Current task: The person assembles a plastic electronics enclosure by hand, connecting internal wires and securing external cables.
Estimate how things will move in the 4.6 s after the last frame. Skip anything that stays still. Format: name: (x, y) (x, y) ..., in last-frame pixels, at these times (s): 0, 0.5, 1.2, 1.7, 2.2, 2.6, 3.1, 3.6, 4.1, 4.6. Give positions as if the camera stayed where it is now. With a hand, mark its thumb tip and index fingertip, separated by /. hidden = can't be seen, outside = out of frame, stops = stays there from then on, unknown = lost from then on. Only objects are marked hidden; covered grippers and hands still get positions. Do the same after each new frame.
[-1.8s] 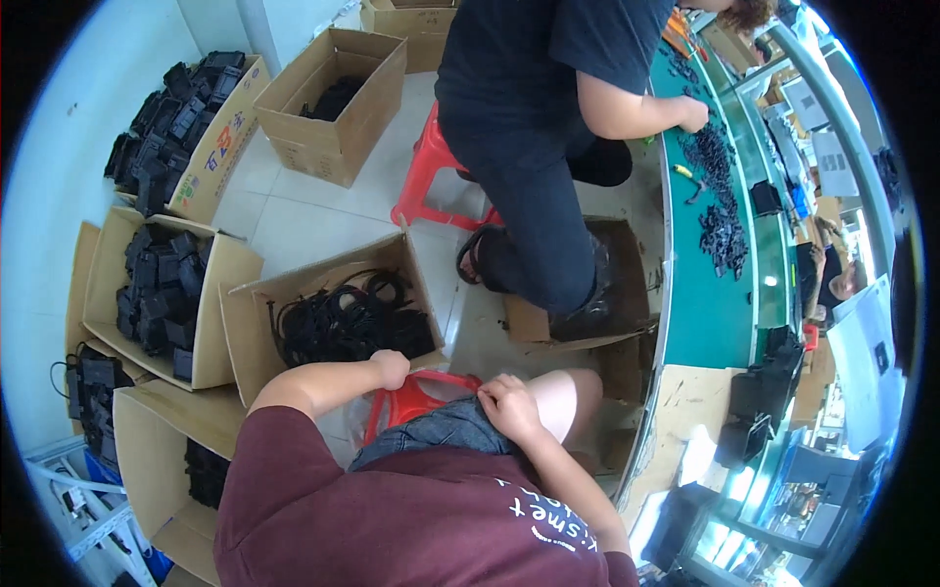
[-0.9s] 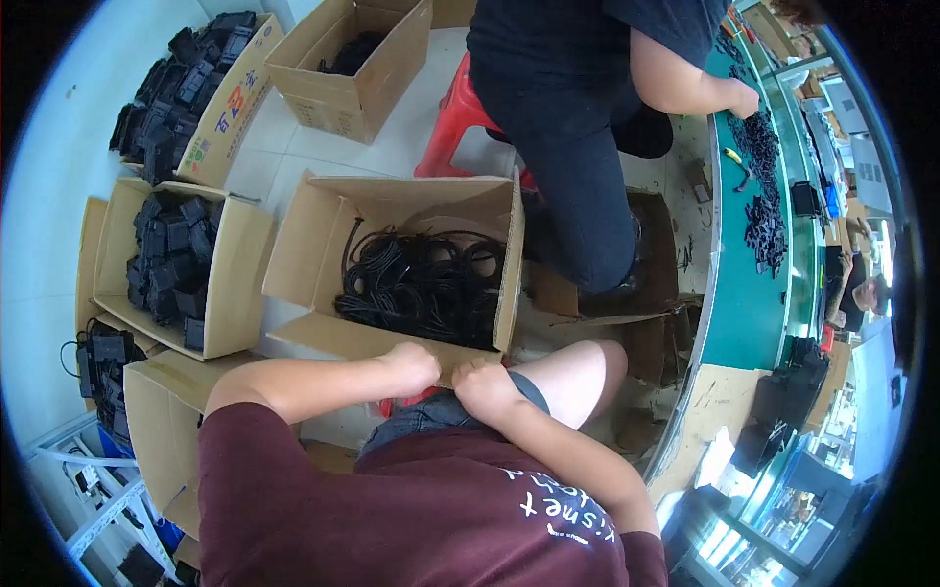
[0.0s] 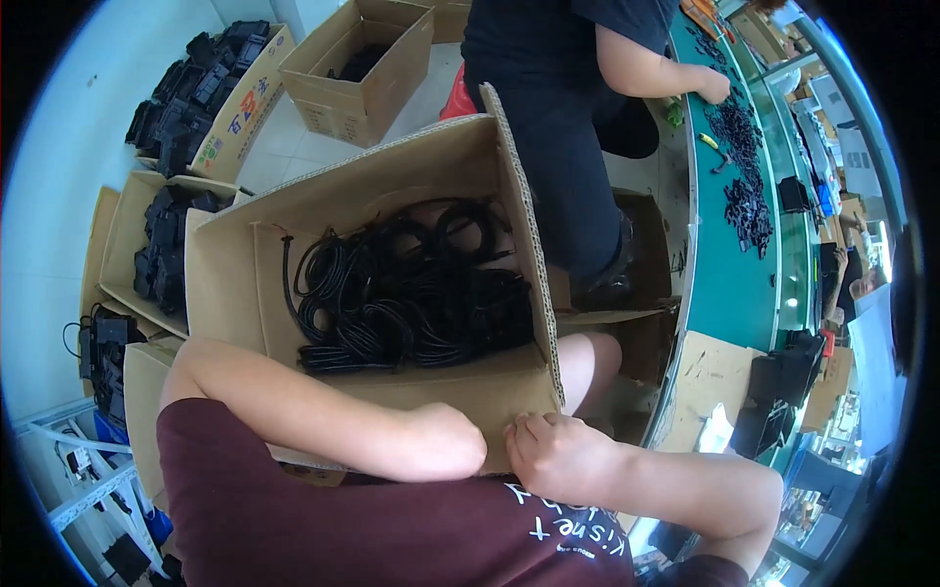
open cardboard box of cables: (379, 279) (398, 283) (429, 310) (425, 315) (396, 297) (405, 282) (399, 286) (384, 269) (395, 272) (399, 281)
coiled black cable: hidden (430, 314) (661, 279) (717, 393) stops
bunch of black cable coils: hidden hidden hidden hidden hidden hidden hidden hidden (427, 285) (381, 297)
left hand: (447, 464)/(445, 455) (470, 355)/(455, 333) (746, 452)/(758, 395) (736, 349)/(769, 348) (393, 297)/(404, 279) (453, 296)/(470, 281) (433, 328)/(436, 323) (471, 322)/(478, 319) (451, 320)/(459, 317) (373, 330)/(386, 315)
right hand: (536, 461)/(520, 432) (513, 468)/(501, 437) (438, 437)/(445, 425) (458, 444)/(467, 433) (484, 427)/(490, 421) (485, 417)/(487, 414) (478, 422)/(483, 415) (474, 414)/(479, 410) (470, 406)/(474, 401) (474, 408)/(479, 402)

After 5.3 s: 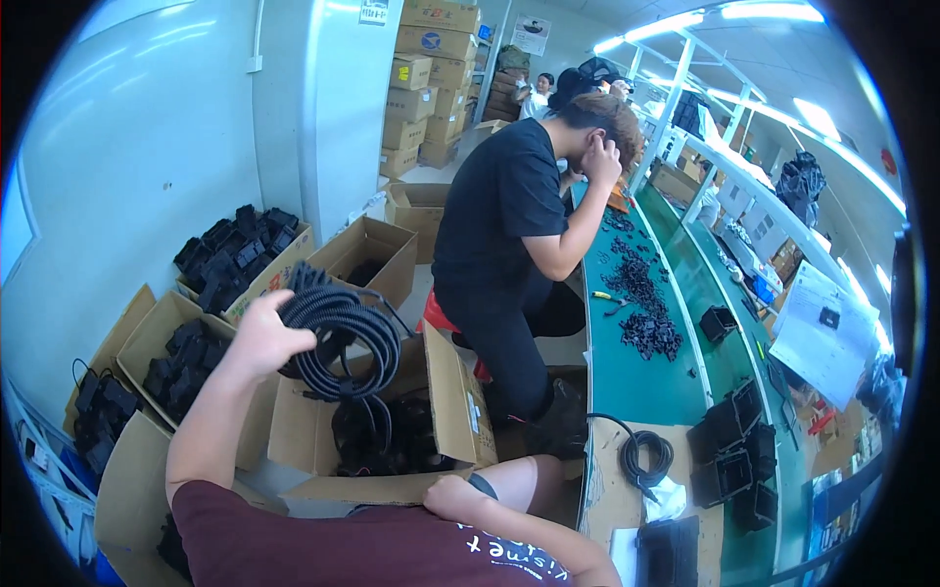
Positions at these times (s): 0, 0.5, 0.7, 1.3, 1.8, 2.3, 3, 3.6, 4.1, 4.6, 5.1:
open cardboard box of cables: (385, 423) (398, 419) (410, 413) (436, 416) (408, 427) (389, 417) (382, 420) (387, 417) (394, 416) (388, 410) (382, 414)
bunch of black cable coils: (335, 338) (534, 328) (647, 362) (681, 418) (661, 395) stops
coiled black cable with strap: hidden hidden hidden hidden hidden hidden hidden hidden hidden (419, 431) (360, 412)
left hand: (314, 337)/(315, 304) (522, 315)/(539, 291) (651, 338)/(659, 322) (650, 439)/(666, 434) (606, 377)/(617, 370) (375, 445)/(375, 436) (409, 477)/(418, 476) (442, 464)/(444, 458) (462, 450)/(468, 436) (408, 466)/(426, 460) (364, 439)/(369, 421)
right hand: (438, 503)/(442, 502) (408, 486)/(412, 485) (400, 484)/(406, 482) (398, 476)/(402, 474) (411, 494)/(414, 495) (433, 507)/(436, 504) (438, 500)/(440, 492) (444, 503)/(438, 491) (443, 501)/(442, 492) (431, 499)/(435, 497) (431, 494)/(433, 491)

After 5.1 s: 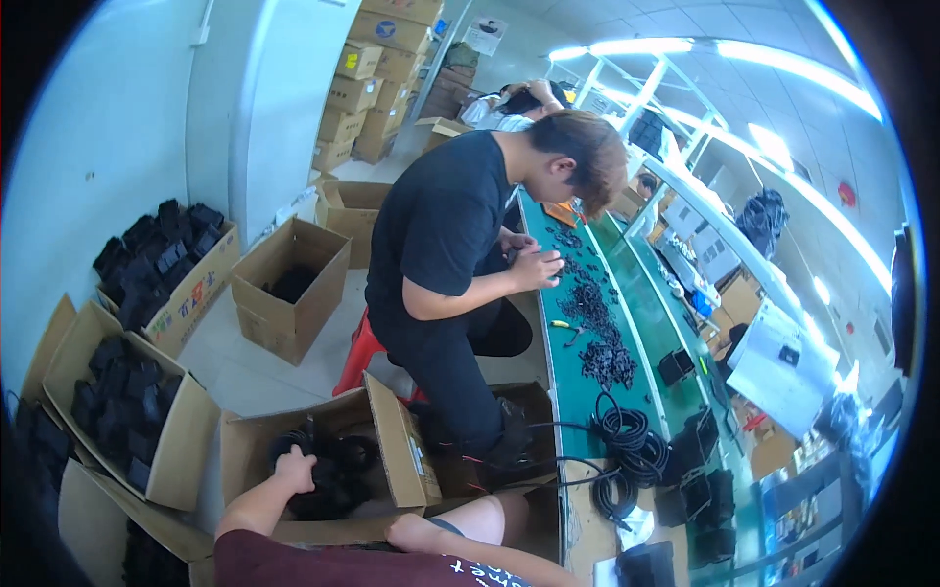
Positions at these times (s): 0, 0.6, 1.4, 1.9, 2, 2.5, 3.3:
open cardboard box of cables: (326, 462) (342, 457) (381, 459) (337, 462) (331, 461) (330, 465) (250, 458)
coiled black cable with strap: (298, 455) (350, 410) (653, 489) (644, 505) stops
coiled black cable: hidden (324, 353) (635, 445) (641, 465) stops
left hand: (309, 486)/(310, 465) (324, 419)/(334, 372) (637, 469)/(668, 455) (285, 465)/(271, 433) (251, 469)/(228, 437) (242, 471)/(220, 463) (180, 453)/(178, 455)
right hand: (394, 543)/(395, 538) (361, 527)/(361, 524) (364, 510)/(363, 509) (385, 532)/(388, 532) (387, 535)/(390, 535) (404, 541)/(405, 537) (389, 527)/(387, 528)

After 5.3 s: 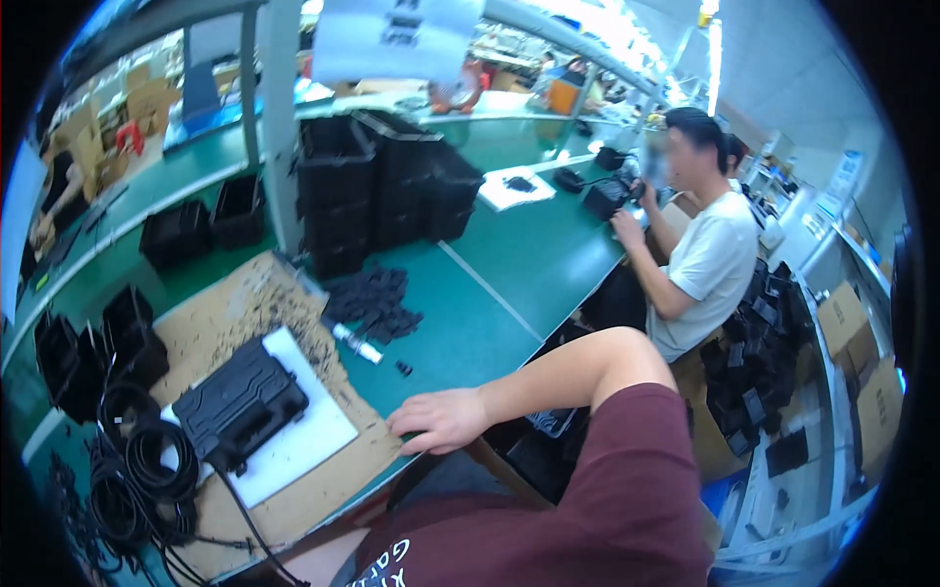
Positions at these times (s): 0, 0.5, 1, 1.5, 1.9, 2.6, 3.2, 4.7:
black plastic enclosure shell: (176, 235) (176, 235) (176, 235) (176, 235) (176, 235) (176, 235) (187, 231) (155, 264)
right hand: (436, 452)/(411, 451) (454, 453)/(432, 460) (459, 453)/(436, 463) (448, 435)/(425, 440) (438, 440)/(417, 442) (217, 240)/(213, 203) (192, 279)/(183, 246) (250, 307)/(241, 287)

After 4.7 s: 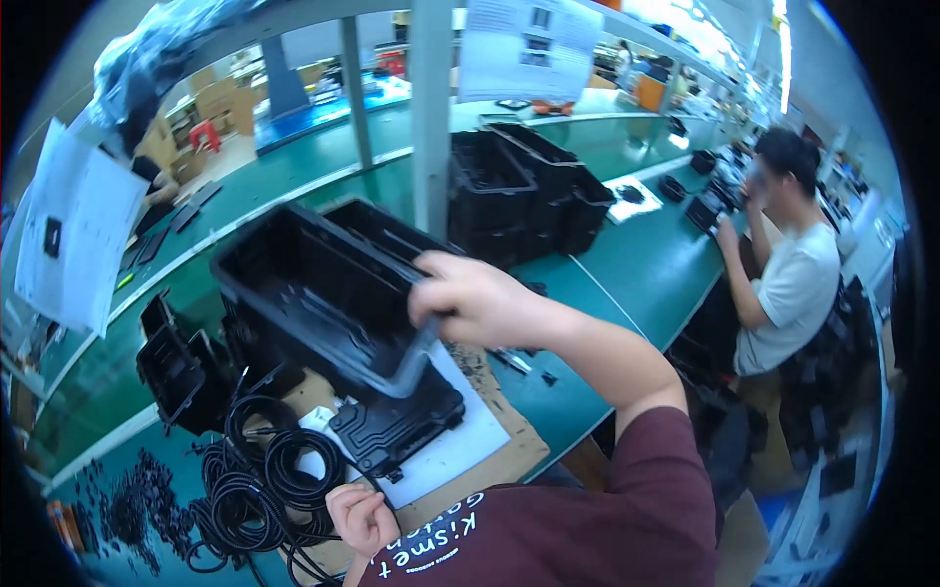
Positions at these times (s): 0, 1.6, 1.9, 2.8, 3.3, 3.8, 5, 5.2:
black plastic enclosure shell: (326, 296) (615, 126) (570, 126) (546, 128) stops
black plastic enclosure shell: (389, 242) (634, 184) (599, 174) (598, 188) stops
left hand: (377, 499)/(379, 499) (391, 488)/(398, 486) (390, 488)/(397, 485) (399, 487)/(403, 484) (416, 515)/(415, 508) (401, 555)/(381, 533) (293, 452)/(283, 415) (265, 474)/(247, 433)
right hand: (430, 335)/(423, 316) (648, 190)/(656, 180) (593, 148)/(596, 140) (640, 121)/(633, 118) (440, 434)/(390, 401) (434, 422)/(391, 391) (431, 554)/(411, 556) (443, 542)/(423, 543)

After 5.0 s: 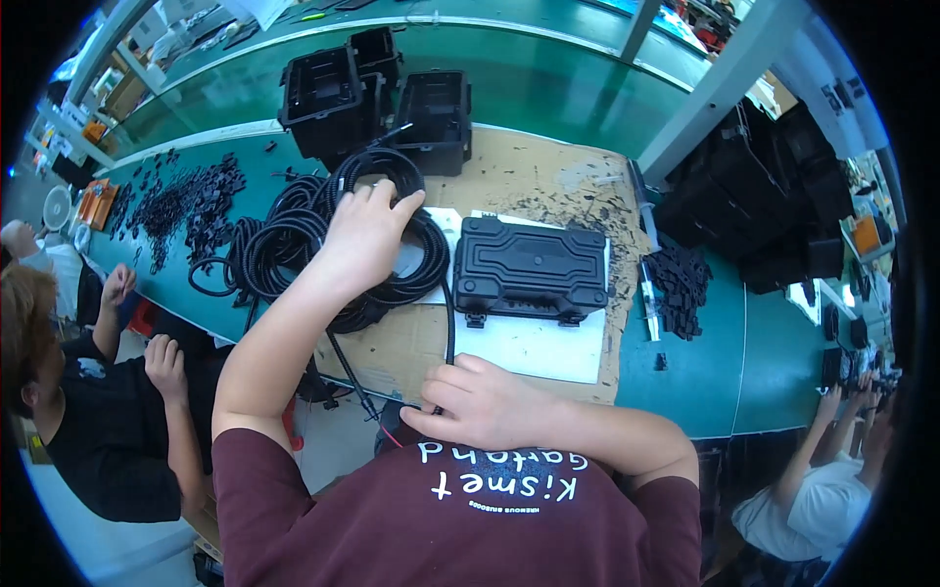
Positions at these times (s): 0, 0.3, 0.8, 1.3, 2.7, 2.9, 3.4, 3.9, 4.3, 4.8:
coiled black cable with strap: (399, 257) (386, 242) (362, 289) (374, 289) (373, 291) (376, 292) (381, 292) (359, 321) (361, 312) (370, 361)
black ribbed enclosure with latches: (530, 270) (530, 270) (529, 251) (617, 325) (593, 336) (601, 335) (587, 330) (558, 257) (562, 269) (562, 269)
left hand: (391, 230)/(412, 188) (351, 226)/(371, 171) (334, 287)/(312, 255) (351, 282)/(335, 253) (349, 285)/(331, 258) (351, 285)/(333, 259) (353, 285)/(338, 260) (327, 313)/(294, 309) (297, 303)/(246, 292) (334, 341)/(340, 319)
right hand: (440, 425)/(421, 411) (461, 422)/(445, 408) (544, 283)/(542, 192) (625, 332)/(588, 309) (610, 348)/(570, 340) (604, 342)/(561, 332) (607, 317)/(556, 309) (569, 293)/(550, 221) (463, 400)/(446, 366) (607, 402)/(607, 382)

